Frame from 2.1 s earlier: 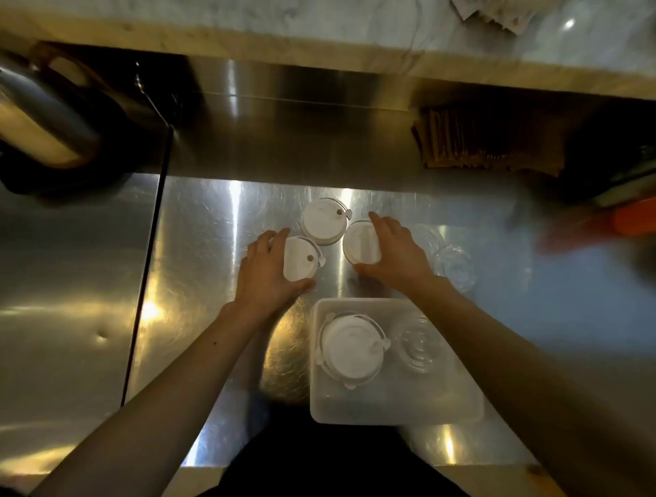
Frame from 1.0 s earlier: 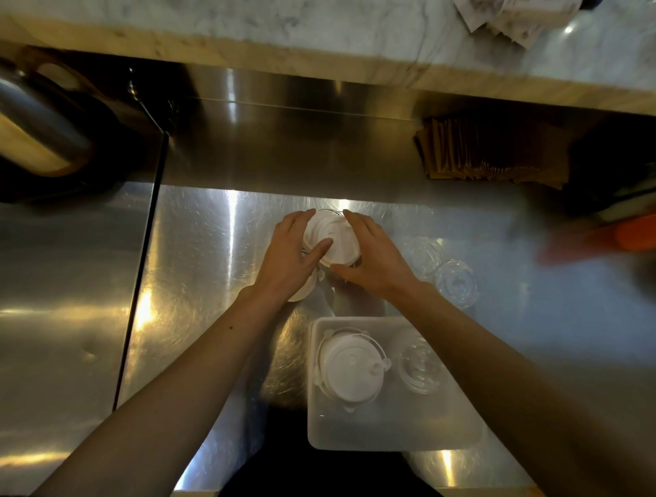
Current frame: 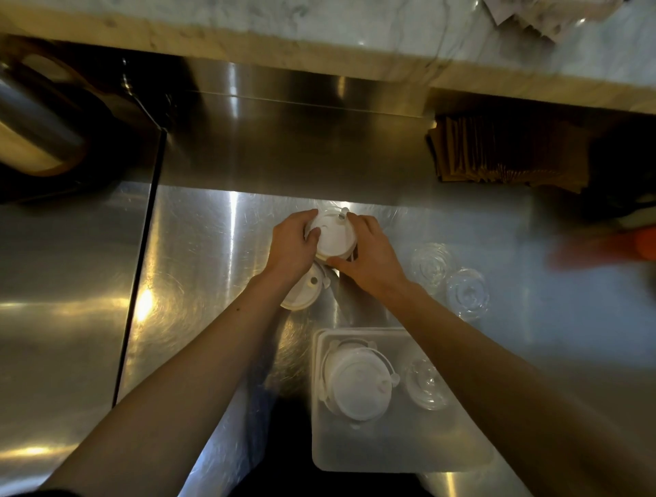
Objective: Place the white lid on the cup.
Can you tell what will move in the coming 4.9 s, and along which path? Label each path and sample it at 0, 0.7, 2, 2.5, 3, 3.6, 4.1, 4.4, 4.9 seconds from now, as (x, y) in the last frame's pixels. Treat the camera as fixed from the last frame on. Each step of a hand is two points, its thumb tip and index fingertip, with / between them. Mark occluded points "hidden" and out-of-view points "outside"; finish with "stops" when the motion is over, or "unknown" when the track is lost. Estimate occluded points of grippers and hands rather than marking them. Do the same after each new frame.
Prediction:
white cup lid: (303, 289) (303, 289) (290, 296) (286, 302) (291, 292) (333, 243) (338, 238) (338, 237) (337, 246)
left hand: (318, 228)/(314, 212) (326, 235)/(318, 215) (278, 277)/(272, 253) (275, 288)/(270, 270) (278, 276)/(272, 255) (322, 237)/(309, 215) (327, 239)/(316, 228) (325, 240)/(315, 231) (326, 248)/(313, 237)
right hand: (321, 255)/(344, 215) (330, 254)/(342, 223) (311, 297)/(322, 271) (305, 311)/(310, 279) (312, 299)/(322, 262) (346, 255)/(358, 223) (349, 248)/(357, 220) (351, 248)/(358, 219) (355, 253)/(355, 227)

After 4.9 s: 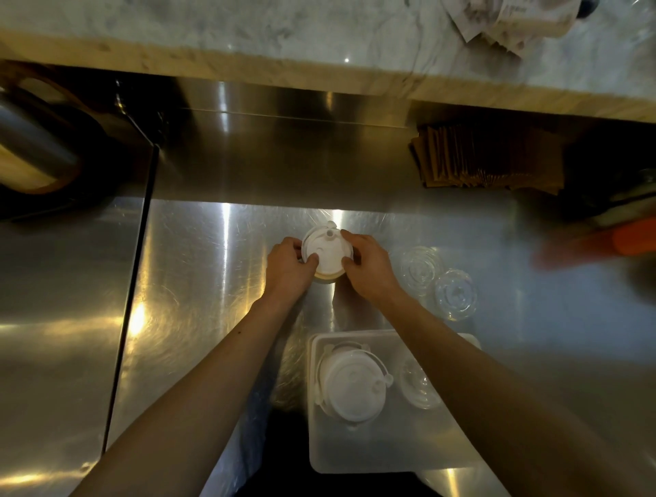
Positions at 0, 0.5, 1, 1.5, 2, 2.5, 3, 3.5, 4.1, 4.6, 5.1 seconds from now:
white cup lid: (327, 251) (323, 277) (325, 280) (329, 282) (344, 348) (366, 397) (394, 429) (371, 436) (372, 441) (372, 429) (370, 417)
left hand: (318, 254)/(304, 244) (308, 269)/(299, 265) (310, 272)/(301, 265) (316, 275)/(302, 261) (324, 328)/(319, 310) (337, 375)/(331, 342) (357, 411)/(352, 384) (338, 409)/(337, 376) (341, 408)/(338, 369) (343, 399)/(338, 361) (346, 390)/(340, 351)
right hand: (346, 258)/(344, 233) (348, 273)/(345, 261) (348, 275)/(347, 263) (358, 270)/(360, 257) (375, 328)/(383, 308) (393, 382)/(407, 344) (399, 421)/(403, 374) (392, 419)/(395, 392) (385, 419)/(395, 396) (383, 412)/(391, 388) (380, 400)/(388, 378)

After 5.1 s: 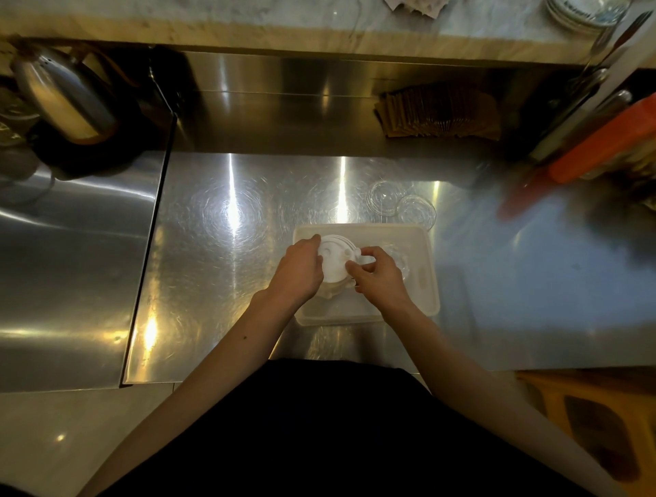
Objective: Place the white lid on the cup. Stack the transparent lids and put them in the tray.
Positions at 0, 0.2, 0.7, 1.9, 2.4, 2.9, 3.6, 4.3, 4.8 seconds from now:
left hand: (319, 253)/(316, 232) (320, 254)/(316, 231) (322, 254)/(321, 227) (328, 257)/(322, 234) (332, 251)/(324, 229) (355, 238)/(348, 217) (410, 204)/(400, 186) (394, 191)/(385, 179) (404, 200)/(392, 190)
right hand: (346, 262)/(355, 253) (346, 260)/(355, 253) (349, 260)/(359, 245) (351, 261)/(359, 243) (356, 256)/(365, 239) (390, 241)/(400, 223) (446, 215)/(453, 197) (433, 205)/(443, 194) (439, 207)/(447, 195)

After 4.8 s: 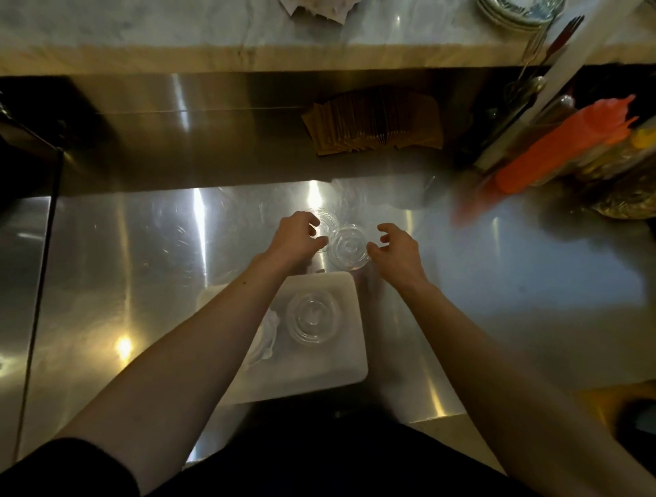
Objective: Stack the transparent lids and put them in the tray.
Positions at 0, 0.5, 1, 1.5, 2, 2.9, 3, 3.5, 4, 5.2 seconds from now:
transparent plastic lid: (348, 248) (350, 246) (346, 242) (330, 240) (321, 232) (318, 232) (318, 232) (318, 231) (317, 234) (316, 219)
left hand: (329, 240)/(318, 226) (338, 243)/(327, 227) (333, 233)/(326, 225) (310, 229)/(305, 224) (294, 226)/(298, 222) (299, 225)/(296, 221) (298, 226)/(295, 222) (298, 227)/(295, 224) (301, 233)/(293, 227) (297, 220)/(291, 210)
right hand: (369, 245)/(380, 227) (370, 250)/(373, 240) (364, 248)/(364, 241) (351, 241)/(351, 234) (342, 232)/(341, 223) (338, 229)/(338, 223) (337, 229)/(338, 224) (338, 230)/(338, 223) (337, 237)/(337, 222) (336, 219)/(339, 208)

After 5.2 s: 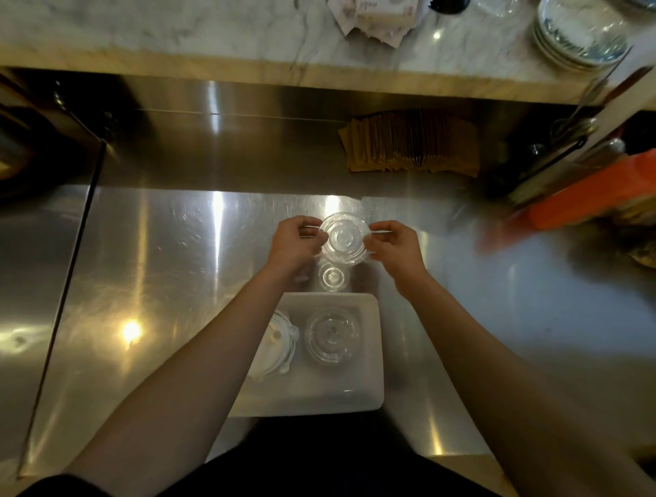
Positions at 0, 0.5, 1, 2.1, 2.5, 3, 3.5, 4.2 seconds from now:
transparent plastic lid: (344, 238) (334, 254) (329, 292) (340, 348) (336, 345) (333, 340) stops
transparent plastic lid: (344, 239) (334, 256) (329, 294) (340, 349) (336, 346) (333, 341) stops
left hand: (326, 237)/(321, 225) (313, 252)/(310, 240) (303, 295)/(303, 274) (339, 380)/(337, 370) (331, 385)/(331, 370) (329, 380)/(331, 363) (326, 375)/(328, 364) (326, 374)/(328, 363)
right hand: (364, 240)/(369, 229) (359, 255)/(365, 243) (357, 293)/(363, 278) (363, 321)/(354, 312) (360, 323)/(343, 309) (356, 324)/(339, 305) stops

